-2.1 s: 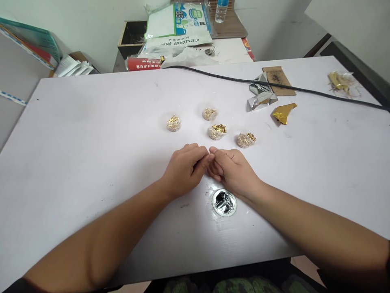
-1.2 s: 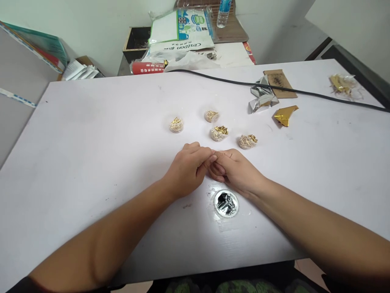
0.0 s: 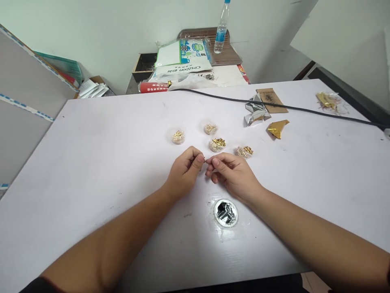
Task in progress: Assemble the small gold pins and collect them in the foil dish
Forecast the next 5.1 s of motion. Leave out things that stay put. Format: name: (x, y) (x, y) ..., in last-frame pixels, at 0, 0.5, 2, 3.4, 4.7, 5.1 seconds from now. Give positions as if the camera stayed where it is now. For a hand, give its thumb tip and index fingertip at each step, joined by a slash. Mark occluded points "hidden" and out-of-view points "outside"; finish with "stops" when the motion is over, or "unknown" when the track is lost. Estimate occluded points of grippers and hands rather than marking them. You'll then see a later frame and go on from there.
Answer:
small gold pin: (205, 162) (205, 161) (207, 162) (214, 170) stops
left hand: (205, 154)/(200, 165) (205, 154)/(200, 165) (209, 155)/(202, 167) (217, 160)/(210, 181) (214, 165)/(198, 178) (213, 164)/(201, 179)
right hand: (212, 159)/(207, 163) (210, 162)/(206, 161) (210, 162)/(208, 162) (214, 159)/(214, 154) stops

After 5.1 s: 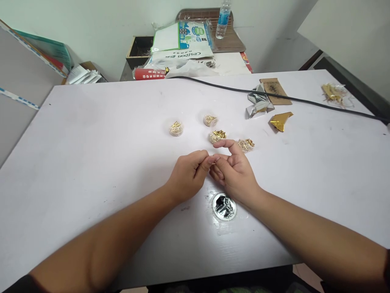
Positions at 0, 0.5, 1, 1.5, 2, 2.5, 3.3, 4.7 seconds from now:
small gold pin: (213, 164) (212, 164) (212, 163) (211, 162) (210, 161) (212, 156) (211, 162) (211, 161)
left hand: (212, 156)/(199, 172) (213, 157)/(200, 172) (211, 159)/(198, 172) (210, 159)/(199, 172) (212, 158)/(204, 172) (212, 154)/(207, 165) (214, 155)/(208, 173) (208, 156)/(204, 169)
right hand: (213, 154)/(216, 148) (212, 155)/(217, 152) (211, 156)/(216, 152) (209, 159)/(214, 153) (208, 157)/(208, 151) (213, 150)/(211, 150) stops

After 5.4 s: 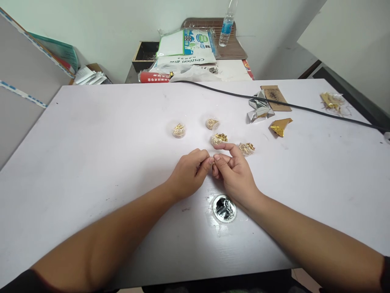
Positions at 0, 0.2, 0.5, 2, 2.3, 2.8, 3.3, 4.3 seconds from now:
left hand: (211, 160)/(204, 171) (212, 160)/(202, 171) (212, 160)/(204, 171) (206, 154)/(202, 167) stops
right hand: (213, 154)/(215, 149) (214, 153)/(216, 147) (213, 154)/(215, 152) (271, 132)/(262, 136) (256, 131)/(250, 134) (223, 124)/(218, 128) (258, 140)/(250, 141) (257, 147)/(255, 152)

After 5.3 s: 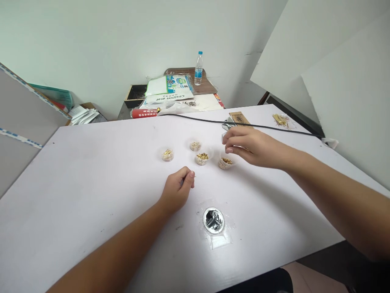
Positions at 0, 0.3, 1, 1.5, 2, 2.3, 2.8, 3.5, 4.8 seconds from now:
small gold pin: hidden hidden hidden hidden hidden hidden hidden (193, 164) (195, 179)
right hand: (227, 150)/(227, 155) (234, 150)/(233, 154) (203, 154)/(201, 155) (204, 160)/(198, 161) (203, 164)/(200, 167) (202, 162)/(202, 168) (202, 158)/(204, 162) (191, 163)/(186, 164) (195, 169)/(199, 188)

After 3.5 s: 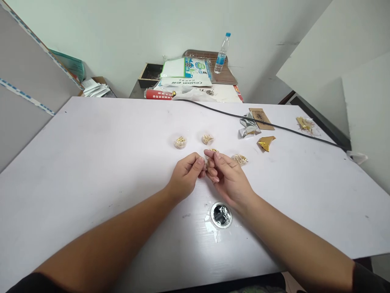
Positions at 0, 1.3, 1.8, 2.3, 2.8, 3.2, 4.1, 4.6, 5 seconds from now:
small gold pin: (213, 155) (211, 171) (212, 171) (212, 172) (213, 172) (213, 171) (213, 169) hidden hidden
left hand: (206, 157)/(202, 173) (214, 163)/(204, 179) (214, 163)/(205, 180) (214, 164)/(206, 179) (212, 167)/(205, 180) (212, 166)/(204, 180) (213, 165)/(205, 180) (208, 161)/(204, 172) (224, 144)/(220, 152)
right hand: (212, 153)/(204, 153) (211, 160)/(213, 181) (213, 160)/(213, 181) (213, 160)/(214, 180) (213, 161)/(214, 181) (213, 162)/(213, 180) (213, 161)/(214, 181) (240, 151)/(231, 164) (307, 138)/(287, 147)

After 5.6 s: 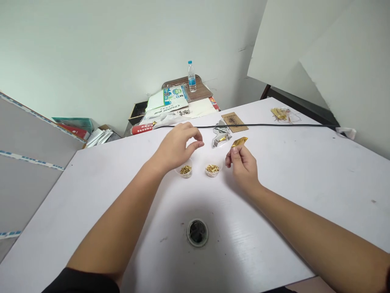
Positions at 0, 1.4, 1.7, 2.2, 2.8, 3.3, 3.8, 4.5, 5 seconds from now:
small gold pin: hidden hidden hidden hidden hidden hidden (199, 189) (190, 195) (190, 196)
left hand: (200, 142)/(199, 144) (210, 158)/(215, 163) (211, 162)/(214, 166) (211, 161)/(213, 167) (211, 161)/(214, 167) (217, 150)/(217, 153) (192, 191)/(193, 192) (189, 191)/(188, 199) (189, 192)/(188, 204)
right hand: (233, 148)/(230, 159) (231, 147)/(230, 159) (231, 147)/(230, 158) (232, 147)/(230, 158) (232, 147)/(230, 158) (237, 146)/(233, 155) (198, 185)/(202, 189) (189, 195)/(193, 195) (190, 192)/(196, 198)

